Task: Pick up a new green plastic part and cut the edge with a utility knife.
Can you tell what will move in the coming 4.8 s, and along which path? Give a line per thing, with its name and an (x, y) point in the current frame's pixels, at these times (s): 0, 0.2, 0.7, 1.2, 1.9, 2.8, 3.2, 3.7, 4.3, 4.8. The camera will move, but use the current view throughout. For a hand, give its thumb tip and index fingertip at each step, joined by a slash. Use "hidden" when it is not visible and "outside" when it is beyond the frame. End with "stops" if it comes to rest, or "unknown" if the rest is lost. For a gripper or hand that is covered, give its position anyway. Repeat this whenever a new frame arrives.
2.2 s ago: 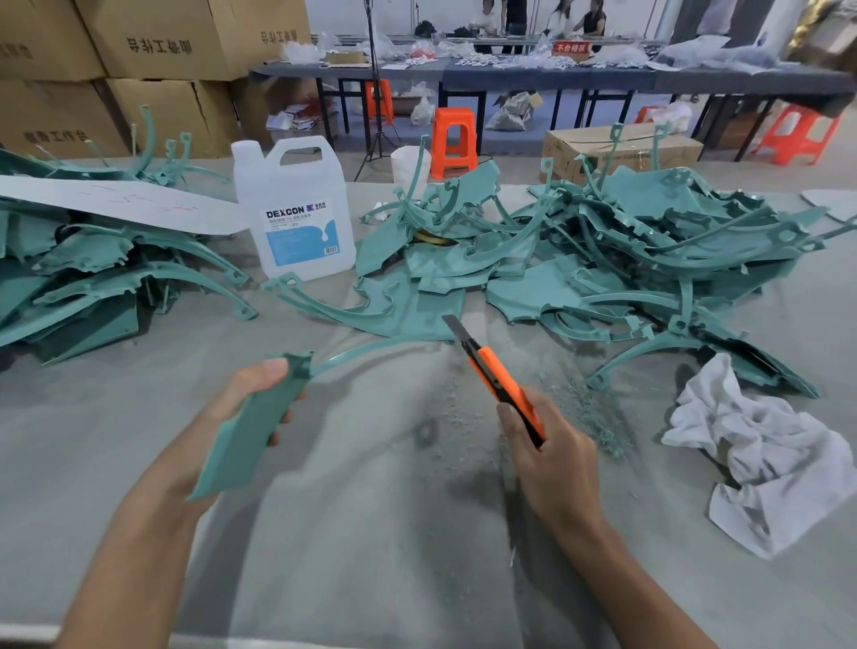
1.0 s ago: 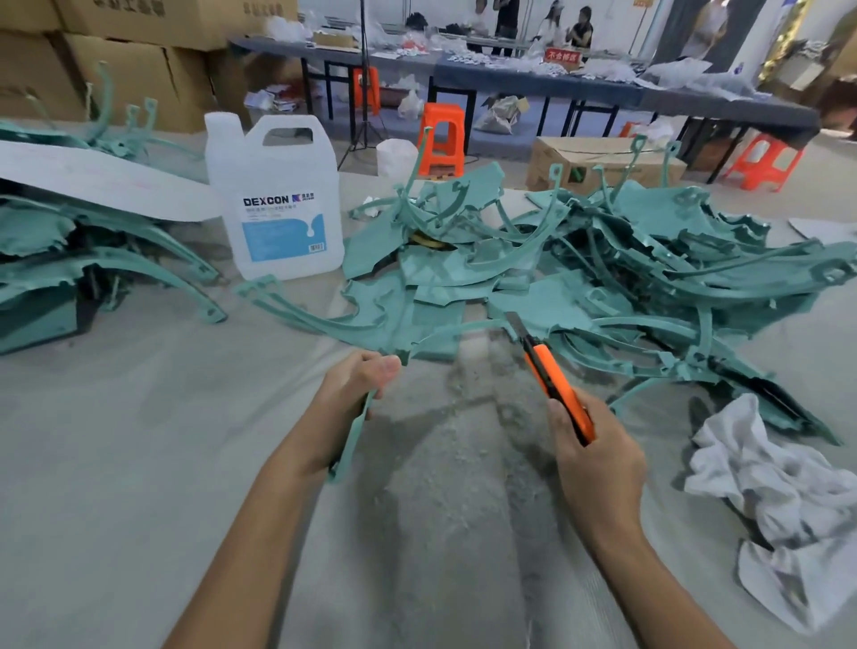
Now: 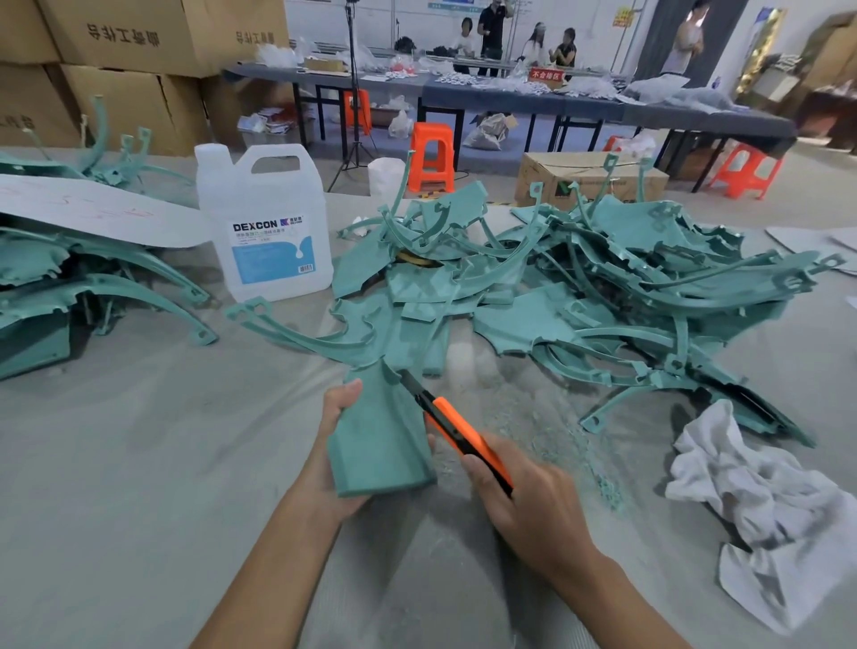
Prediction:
green plastic part with curved arm: (382, 435) (383, 442) (383, 438) (442, 473) (444, 488) (458, 491) (454, 487) (459, 490) (454, 476) (374, 425)
orange utility knife: (458, 428) (455, 432) (465, 428) (495, 415) (477, 460) (496, 463) (470, 469) (486, 458) (502, 454) (513, 469)
left hand: (369, 384)/(410, 390) (373, 391)/(415, 396) (370, 387)/(413, 389) (414, 448)/(391, 458) (418, 455)/(381, 470) (441, 496)/(420, 468) (472, 548)/(456, 496) (470, 546)/(453, 500) (452, 515)/(405, 476) (352, 440)/(343, 427)
right hand: (473, 458)/(471, 439) (463, 459)/(464, 442) (478, 453)/(478, 435) (497, 449)/(498, 436) (484, 485)/(478, 432) (501, 496)/(504, 450) (483, 508)/(479, 457) (499, 495)/(495, 451) (512, 488)/(513, 440) (521, 535)/(520, 467)

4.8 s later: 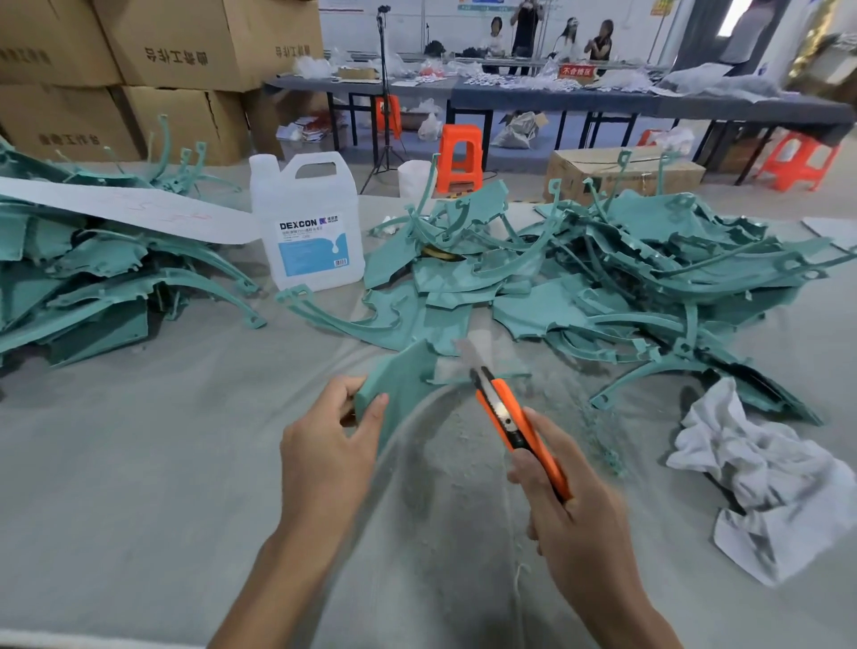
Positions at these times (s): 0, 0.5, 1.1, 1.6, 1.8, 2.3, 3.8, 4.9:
green plastic part with curved arm: (399, 385) (398, 400) (402, 431) (406, 408) (399, 407) (412, 401) (424, 367) (462, 395)
orange utility knife: (513, 418) (467, 409) (475, 394) (467, 405) (467, 401) (523, 396) (555, 438) (575, 406)
left hand: (380, 398)/(373, 386) (382, 425)/(384, 412) (396, 445)/(399, 433) (393, 428)/(391, 414) (386, 425)/(384, 411) (406, 428)/(406, 406) (366, 403)/(399, 343) (395, 435)/(422, 365)
right hand: (519, 470)/(519, 416) (487, 437)/(465, 389) (500, 408)/(467, 368) (499, 431)/(471, 386) (493, 428)/(472, 381) (538, 424)/(525, 381) (563, 494)/(556, 480) (572, 460)/(549, 450)

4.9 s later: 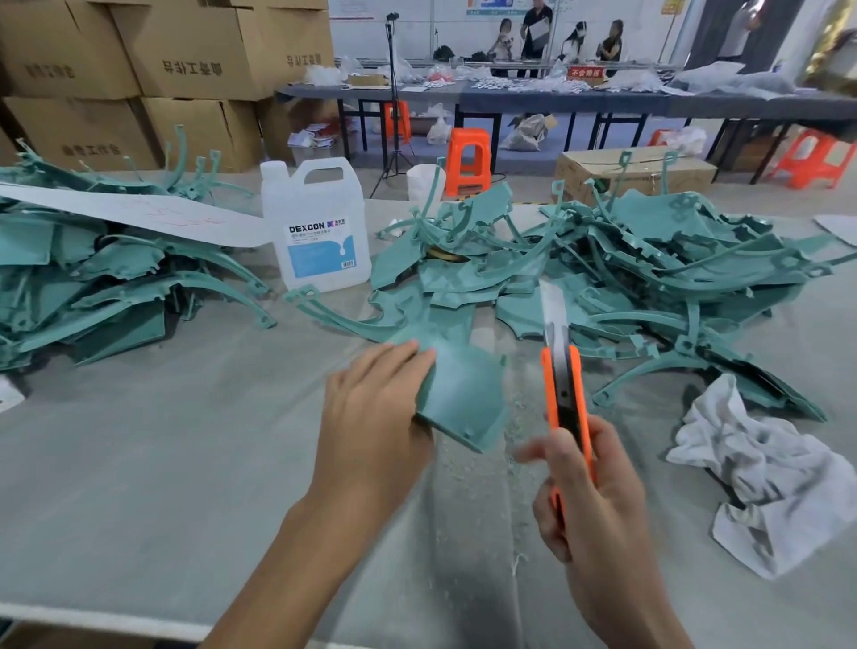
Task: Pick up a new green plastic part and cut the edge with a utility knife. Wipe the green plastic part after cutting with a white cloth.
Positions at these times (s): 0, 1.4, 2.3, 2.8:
green plastic part with curved arm: (461, 388) (386, 349) (381, 369) (391, 404)
orange utility knife: (564, 395) (504, 425) (590, 464) (590, 464)
white cloth: (763, 471) (763, 471) (763, 471) (735, 435)
left hand: (396, 426)/(422, 360) (372, 340)/(388, 342) (363, 359)/(363, 338) (343, 362)/(363, 372)
right hand: (559, 445)/(542, 439) (518, 467)/(508, 448) (606, 444)/(626, 424) (734, 447)/(723, 449)

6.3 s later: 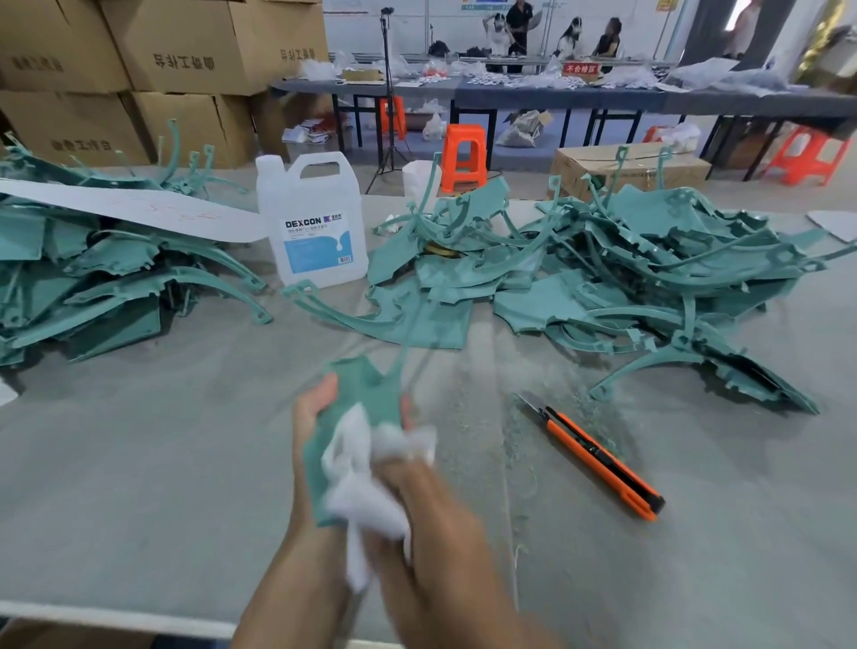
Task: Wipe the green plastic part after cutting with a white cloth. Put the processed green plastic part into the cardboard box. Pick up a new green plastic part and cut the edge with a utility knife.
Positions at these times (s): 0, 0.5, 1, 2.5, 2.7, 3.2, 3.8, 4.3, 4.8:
green plastic part with curved arm: (540, 304) (540, 304) (540, 304) (540, 304) (547, 293) (488, 301) (440, 408) (420, 390) (432, 398)
orange utility knife: (597, 459) (597, 459) (597, 459) (597, 459) (597, 459) (597, 459) (578, 436) (618, 463) (559, 458)
white cloth: (368, 479) (484, 445) hidden (713, 435) (716, 431) (730, 446) stops
right hand: (337, 544)/(326, 490) (499, 461)/(486, 441) unknown

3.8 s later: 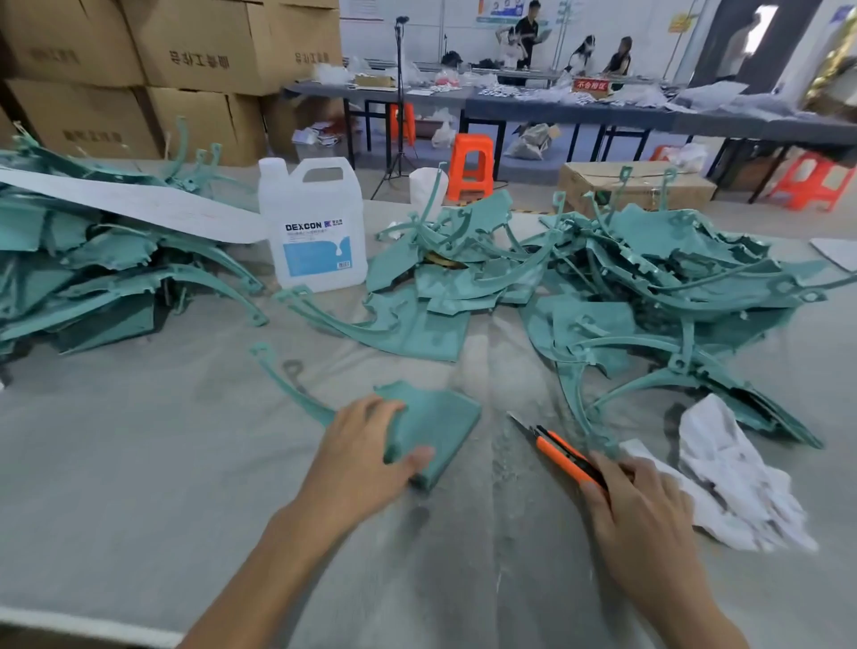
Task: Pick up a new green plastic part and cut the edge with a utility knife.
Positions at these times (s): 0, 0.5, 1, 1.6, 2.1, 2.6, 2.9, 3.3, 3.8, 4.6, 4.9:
green plastic part with curved arm: (428, 422) (410, 402) (421, 411) (419, 407) (402, 389) (404, 390) (411, 387) (412, 387) (419, 398) (423, 418) (421, 427)
orange utility knife: (568, 458) (606, 489) (545, 483) (480, 469) (455, 414) (456, 412) (477, 390) (478, 388) (538, 388) (515, 436) (515, 480)
left hand: (430, 447)/(402, 407) (397, 422)/(393, 405) (415, 420)/(408, 429) (419, 413)/(388, 455) (409, 397)/(373, 441) (406, 398)/(374, 438) (406, 398)/(373, 438) (405, 398)/(366, 442) (416, 391)/(390, 387) (410, 428)/(419, 408) (412, 439)/(423, 413)
right hand: (591, 493)/(598, 468) (631, 484)/(607, 474) (552, 498)/(534, 499) (485, 511)/(475, 481) (463, 435)/(455, 443) (460, 432)/(456, 446) (473, 413)/(472, 436) (476, 407)/(479, 432) (523, 404)/(524, 411) (529, 457)/(518, 465) (523, 503)/(516, 503)

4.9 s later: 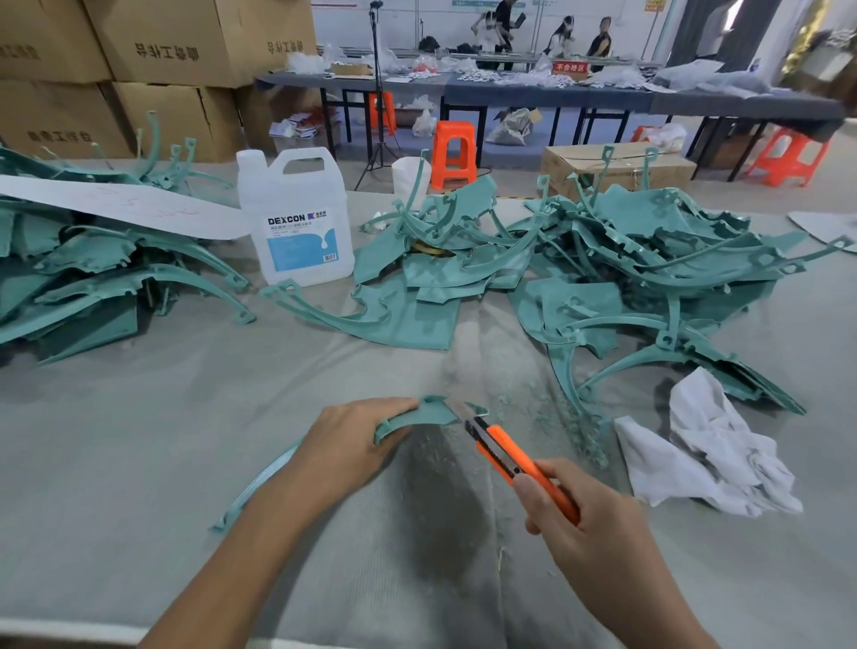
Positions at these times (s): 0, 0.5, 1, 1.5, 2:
green plastic part with curved arm: (418, 415) (426, 416) (438, 390) (423, 388) (432, 416)
orange utility knife: (514, 460) (544, 466) (448, 467) (494, 401) (545, 369)
left hand: (410, 428)/(420, 401) (409, 430)/(420, 404) (386, 427)/(417, 411) (375, 423)/(417, 425) (381, 418)/(433, 407)
right hand: (523, 483)/(517, 483) (545, 487)/(544, 496) (465, 517)/(460, 457) (496, 433)/(495, 415) (534, 388)/(534, 384)

